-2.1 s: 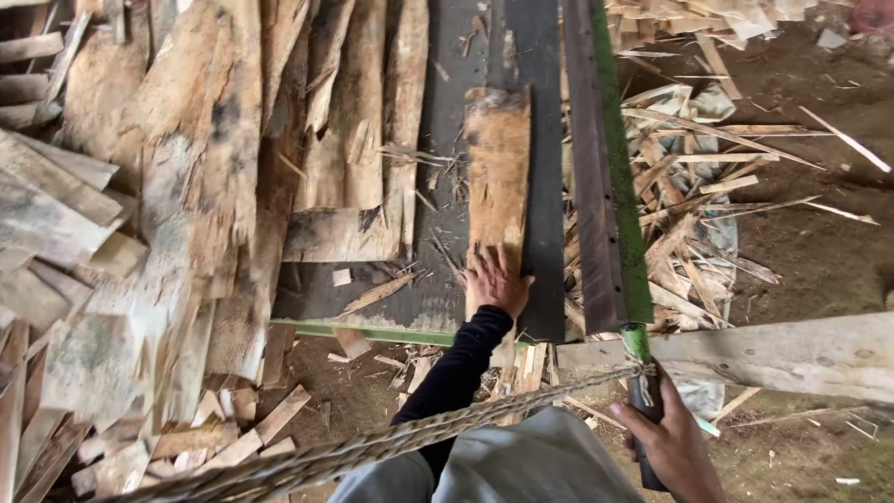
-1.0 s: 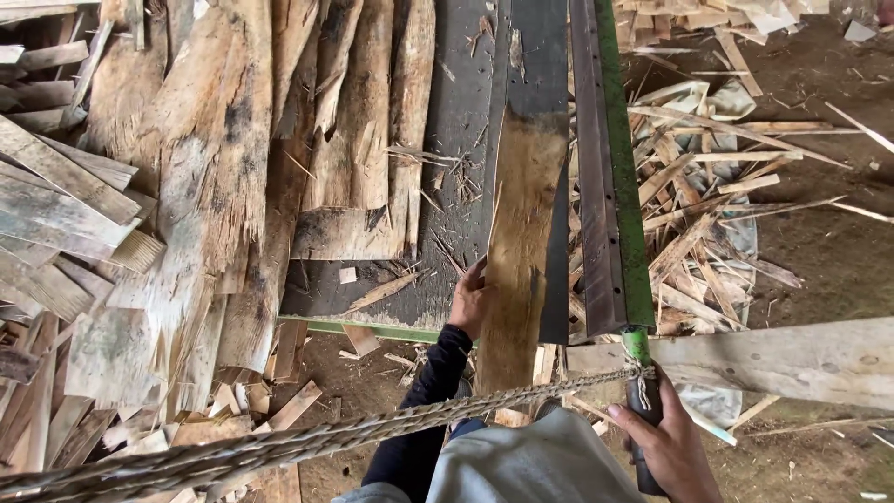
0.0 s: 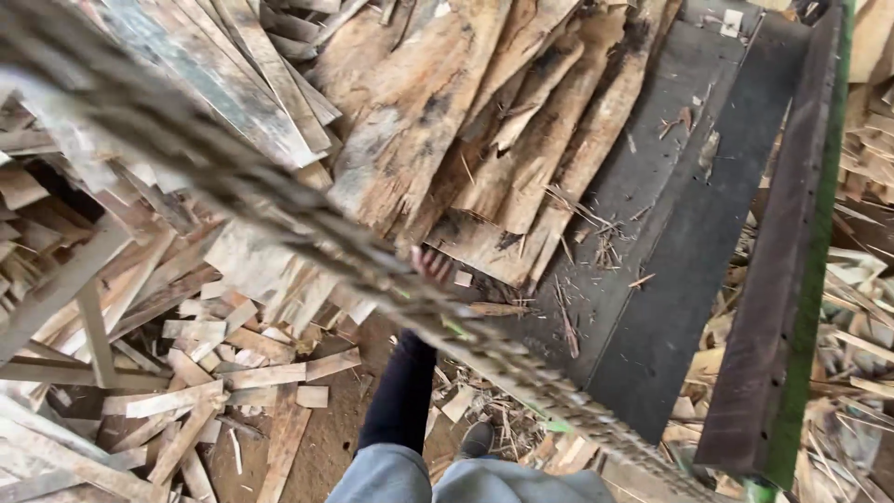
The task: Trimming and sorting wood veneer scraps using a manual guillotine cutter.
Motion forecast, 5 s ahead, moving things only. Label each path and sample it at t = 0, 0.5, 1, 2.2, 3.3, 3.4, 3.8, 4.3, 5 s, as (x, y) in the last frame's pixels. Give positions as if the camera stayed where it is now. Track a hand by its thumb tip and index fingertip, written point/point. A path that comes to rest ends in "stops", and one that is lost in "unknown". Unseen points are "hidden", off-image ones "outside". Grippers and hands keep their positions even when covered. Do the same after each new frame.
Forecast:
long ragged veneer piece with dark stain: (416, 140) (419, 151) (523, 233) (581, 252) (622, 313) (641, 301) (666, 308) (672, 302) (673, 288)
green guillotine blade arm with handle: (786, 296) (785, 281) (785, 281) (785, 281) (785, 281) (785, 281) (785, 281) (785, 281) (745, 282)
left hand: (446, 257)/(451, 260) (471, 237)/(484, 244) (547, 407)/(565, 419) (590, 253)/(594, 254) (639, 327)/(634, 309) (672, 324)/(654, 292) (611, 393)/(589, 350) (584, 441)/(574, 403) (604, 406)/(604, 389)

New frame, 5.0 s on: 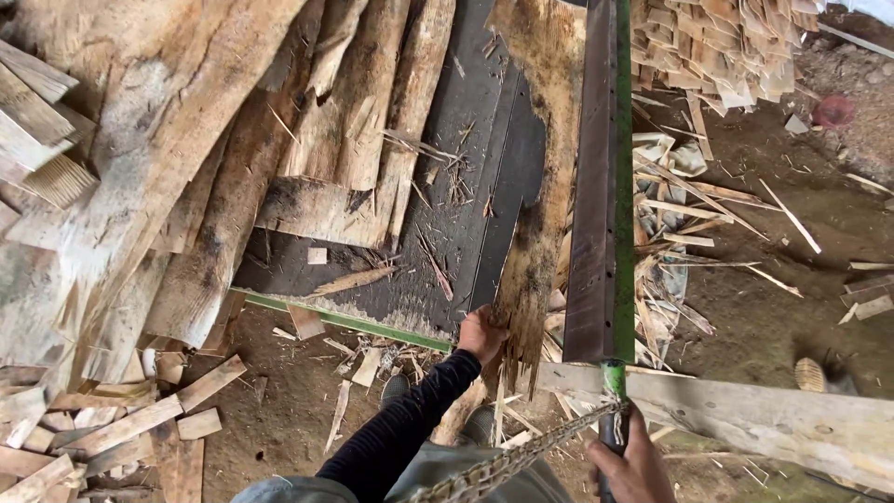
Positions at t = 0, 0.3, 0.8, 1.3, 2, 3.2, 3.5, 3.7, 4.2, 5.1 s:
long ragged veneer piece with dark stain: (549, 196) (546, 186) (531, 178) (541, 214) (501, 177) (540, 236) (546, 243) (544, 243) (542, 245) (542, 237)
green guillotine blade arm with handle: (603, 182) (608, 183) (600, 187) (637, 183) (617, 187) (634, 182) (628, 184) (622, 182) (621, 190) (603, 192)
left hand: (510, 331)/(507, 314) (506, 328)/(497, 311) (471, 325)/(472, 309) (544, 251)/(523, 218) (493, 196)/(489, 194) (524, 266)/(519, 238) (534, 249)/(526, 232) (537, 249)/(527, 231) (534, 250)/(526, 231) (537, 242)/(531, 226)
right hand: (584, 432)/(615, 398) (613, 441)/(627, 412) (579, 422)/(605, 392) (596, 423)/(619, 406) (572, 432)/(600, 404) (600, 425)/(613, 401) (592, 435)/(620, 397) (583, 435)/(614, 396) (593, 430)/(622, 402) (568, 420)/(592, 403)

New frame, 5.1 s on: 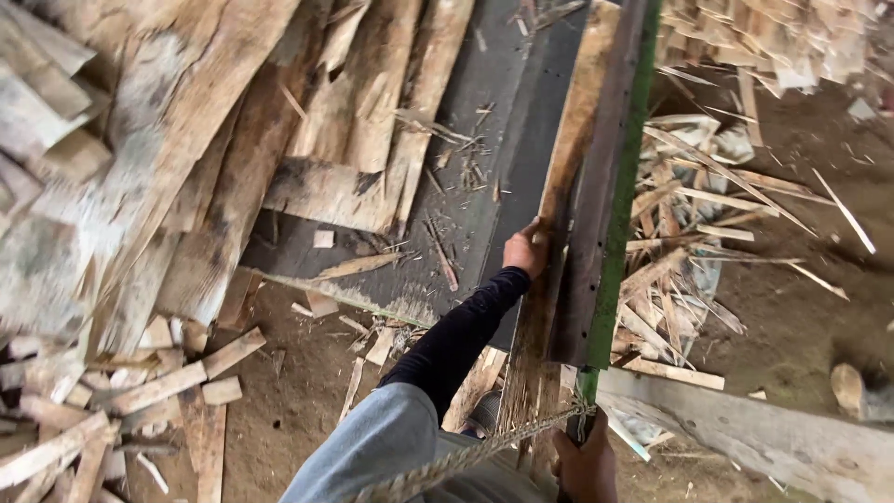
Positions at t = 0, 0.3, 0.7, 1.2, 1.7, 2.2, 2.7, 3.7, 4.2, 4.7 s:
long ragged veneer piece with dark stain: (549, 231) (546, 224) (508, 211) (422, 202) (440, 221) (441, 226) (467, 248) (407, 246) (381, 232) (163, 131)
green guillotine blade arm with handle: (610, 189) (619, 185) (627, 203) (625, 215) (614, 216) (608, 219) (604, 226) (608, 211) (613, 184) (616, 165)
left hand: (543, 236)/(539, 218) (537, 227)/(526, 217) (505, 221)/(499, 206) (408, 189)/(403, 179) (414, 219)/(407, 206) (371, 205)/(376, 210) (453, 249)/(453, 247) (424, 282)/(423, 285) (436, 349)/(434, 329) (248, 279)/(223, 264)
right hand: (557, 426)/(585, 410) (574, 432)/(605, 412) (576, 435)/(611, 413) (573, 430)/(603, 422) (571, 435)/(595, 426) (572, 439)/(607, 413) (561, 430)/(600, 402) (573, 440)/(592, 436) unknown

